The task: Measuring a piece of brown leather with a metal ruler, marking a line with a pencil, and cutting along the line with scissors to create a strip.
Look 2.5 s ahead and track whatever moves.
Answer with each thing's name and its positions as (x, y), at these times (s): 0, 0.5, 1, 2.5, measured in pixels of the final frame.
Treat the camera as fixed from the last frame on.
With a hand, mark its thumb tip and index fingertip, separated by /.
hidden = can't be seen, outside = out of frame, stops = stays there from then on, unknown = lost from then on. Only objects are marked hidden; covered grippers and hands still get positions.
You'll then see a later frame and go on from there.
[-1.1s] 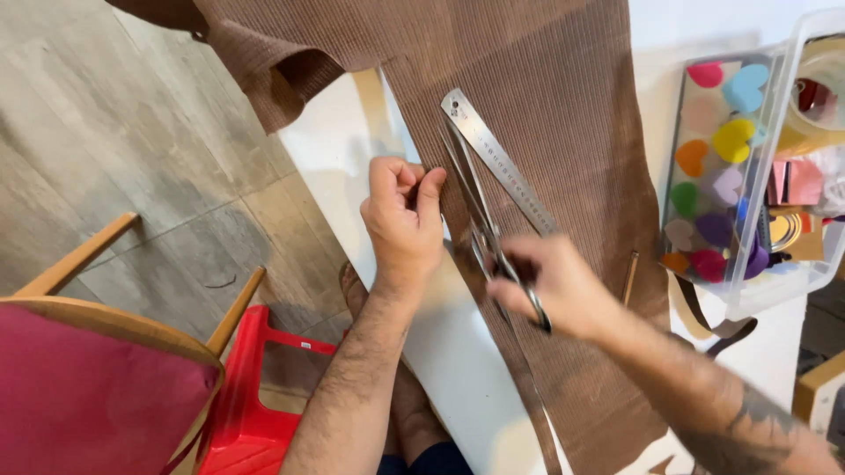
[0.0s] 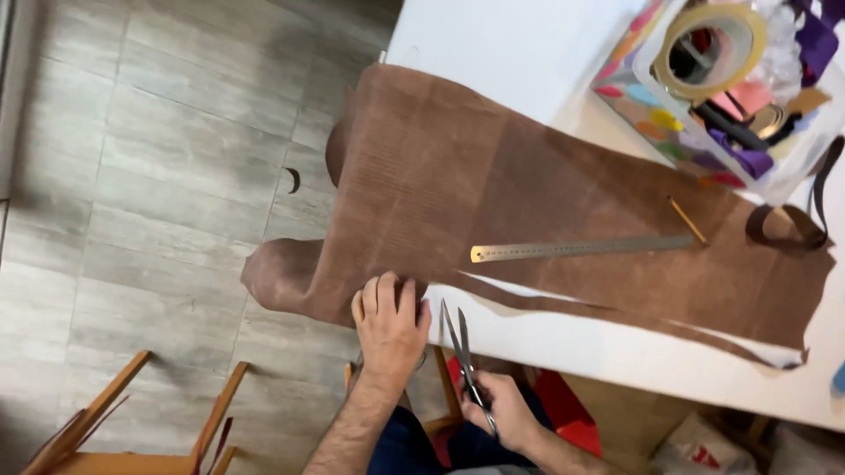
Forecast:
metal scissors with black handles: (466, 368) (433, 333) (431, 319) (428, 348)
left hand: (428, 301)/(412, 285) (424, 307)/(432, 297) (426, 305)/(433, 293) (426, 301)/(432, 286)
right hand: (465, 404)/(463, 397) (415, 358)/(416, 355) (405, 337)/(409, 340) (408, 383)/(409, 381)

